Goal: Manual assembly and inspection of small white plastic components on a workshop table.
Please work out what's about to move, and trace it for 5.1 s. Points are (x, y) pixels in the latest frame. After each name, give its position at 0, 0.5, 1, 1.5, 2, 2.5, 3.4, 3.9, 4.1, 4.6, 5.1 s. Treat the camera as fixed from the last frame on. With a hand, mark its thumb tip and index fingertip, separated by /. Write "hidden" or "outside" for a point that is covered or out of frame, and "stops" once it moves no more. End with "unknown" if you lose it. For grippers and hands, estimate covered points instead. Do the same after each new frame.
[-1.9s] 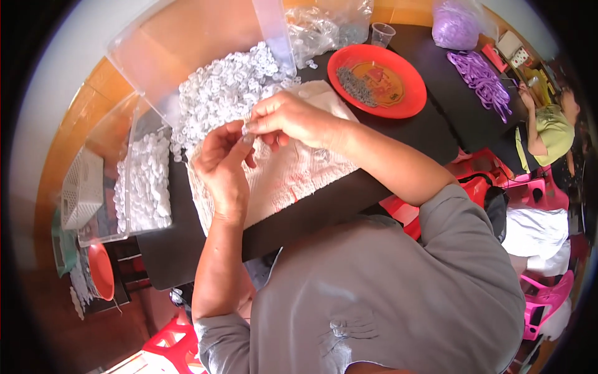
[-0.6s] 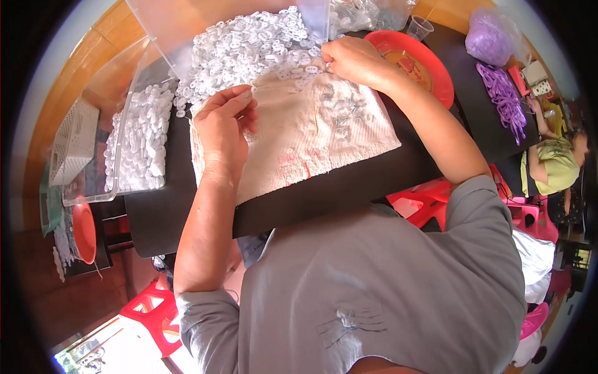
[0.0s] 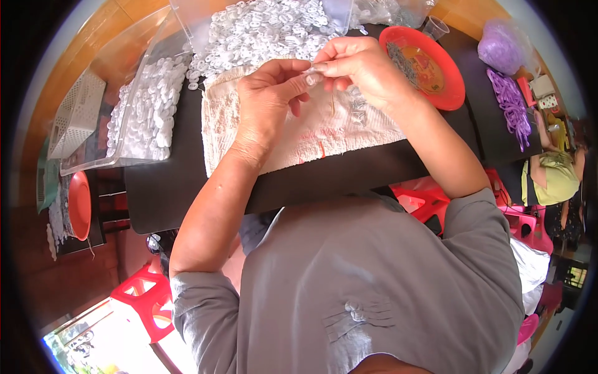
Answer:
white plastic oval ring piece: (311, 70) (314, 75) (316, 81) (319, 86) (319, 86) hidden hidden hidden hidden hidden (324, 91)
left hand: (309, 77)/(308, 70) (294, 96)/(294, 91) (314, 85)/(314, 86) (313, 85)/(320, 89) (314, 86)/(319, 91) (315, 89)/(321, 89) (314, 99)/(316, 96) (315, 91)/(319, 96) (315, 94)/(320, 97) (315, 92)/(322, 101) (315, 91)/(319, 103)
right hand: (320, 65)/(317, 68) (357, 75)/(355, 73) (343, 80)/(348, 77) (330, 83)/(325, 77) (332, 84)/(327, 79) (334, 87)/(339, 85) (334, 96)/(334, 88) (335, 93)/(337, 87) (334, 95)/(337, 89) (336, 92)/(327, 81) (339, 84)/(326, 71)

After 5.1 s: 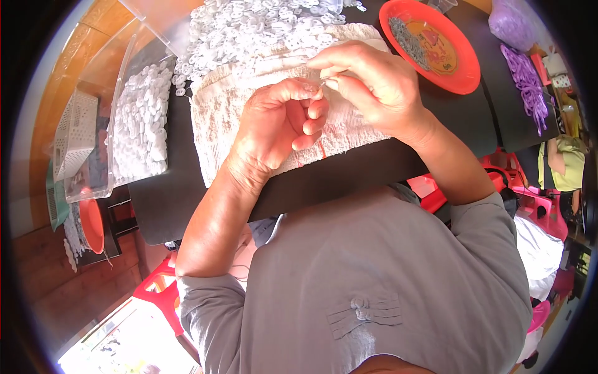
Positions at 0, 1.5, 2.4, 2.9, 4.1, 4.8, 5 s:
white plastic oval ring piece: (319, 88) (292, 95) stops
small white plastic piece: hidden hidden (297, 53) (294, 65) stops
tiny metal spring: (322, 83) (318, 37) (322, 35) (290, 55) stops
left hand: (309, 86)/(316, 99) (286, 90)/(282, 87) (298, 57)/(295, 56) (296, 66)/(294, 66) (286, 61)/(291, 63) stops
right hand: (337, 76)/(318, 64) (332, 35)/(322, 35) (335, 36)/(325, 37) (299, 55)/(293, 58) (300, 53)/(298, 55) (304, 54)/(301, 54) (304, 55)/(305, 55)

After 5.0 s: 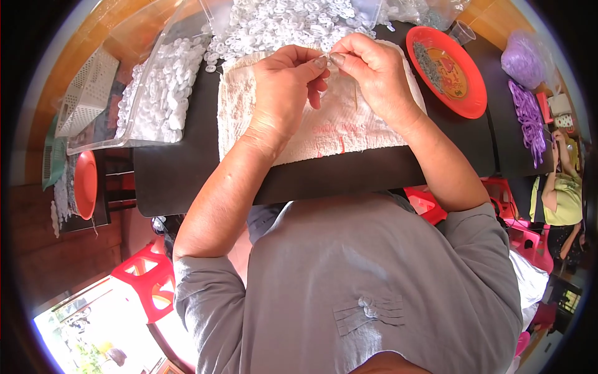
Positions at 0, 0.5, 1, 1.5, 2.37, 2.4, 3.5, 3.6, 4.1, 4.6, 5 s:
white plastic oval ring piece: (319, 92) (319, 92) (327, 73) (335, 53) (336, 55) (335, 57) (335, 64) (335, 63) (338, 68) (344, 66) (343, 73)
small white plastic piece: (330, 63) (317, 60) (317, 57) (316, 55) (324, 61) (324, 60) (334, 71) (334, 72) (339, 75) (342, 73) (340, 79)
left hand: (323, 60)/(324, 61) (313, 59)/(313, 59) (296, 56)/(298, 54) (309, 55)/(312, 57) (317, 60)/(319, 60) (316, 60)/(318, 60) (329, 76)/(332, 47) (333, 75)/(332, 48) (347, 81)/(340, 59) (351, 86)/(344, 57) (349, 90)/(341, 65)
right hand: (339, 57)/(339, 58) (326, 59)/(322, 60) (332, 89)/(328, 85) (341, 53)/(335, 56) (340, 52)/(333, 58) (340, 52)/(333, 58) (343, 59)/(341, 71) (342, 60)/(341, 72) (343, 63)/(343, 77) (347, 57)/(347, 77) (345, 68)/(344, 85)

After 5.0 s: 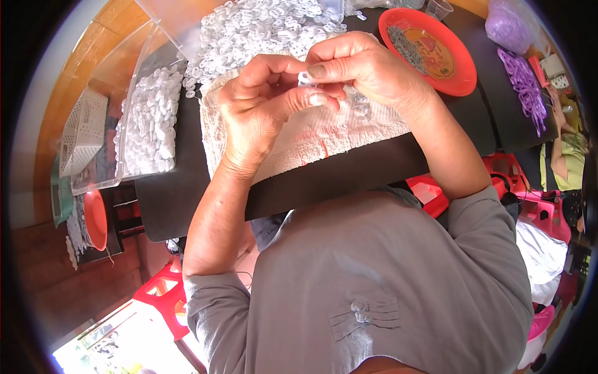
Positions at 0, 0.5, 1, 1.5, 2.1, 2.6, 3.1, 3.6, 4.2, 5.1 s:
small white plastic piece: hidden hidden hidden hidden hidden (277, 94) (283, 95) (290, 97) (281, 102) (294, 66)
tiny metal spring: hidden hidden hidden hidden (310, 59) (306, 59) (299, 67) (291, 71) (296, 60) (299, 61)
left hand: (317, 93)/(304, 70) (319, 95)/(301, 83) (95, 92)/(88, 91) (233, 65)/(232, 62) (251, 68)/(249, 69) (275, 84)/(277, 77) (293, 88)/(286, 87) (285, 66)/(289, 75) (274, 97)/(280, 95) (289, 71)/(295, 71)
right hand: (308, 72)/(314, 88) (306, 78)/(311, 97) (342, 65)/(346, 66) (331, 74)/(329, 73) (319, 59)/(322, 65) (314, 55)/(313, 61) (307, 65)/(307, 67) (297, 68)/(299, 64) (303, 59)/(305, 60) (310, 61)/(313, 62)

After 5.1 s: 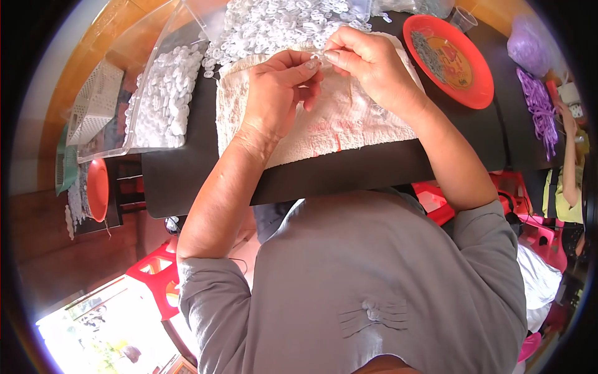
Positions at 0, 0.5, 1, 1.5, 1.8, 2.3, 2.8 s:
right hand: (333, 54)/(336, 57) (334, 59)/(334, 58) (331, 57)/(331, 60) (328, 65)/(326, 69) (326, 63)/(324, 65) (331, 58)/(330, 55) (328, 69)/(328, 69)

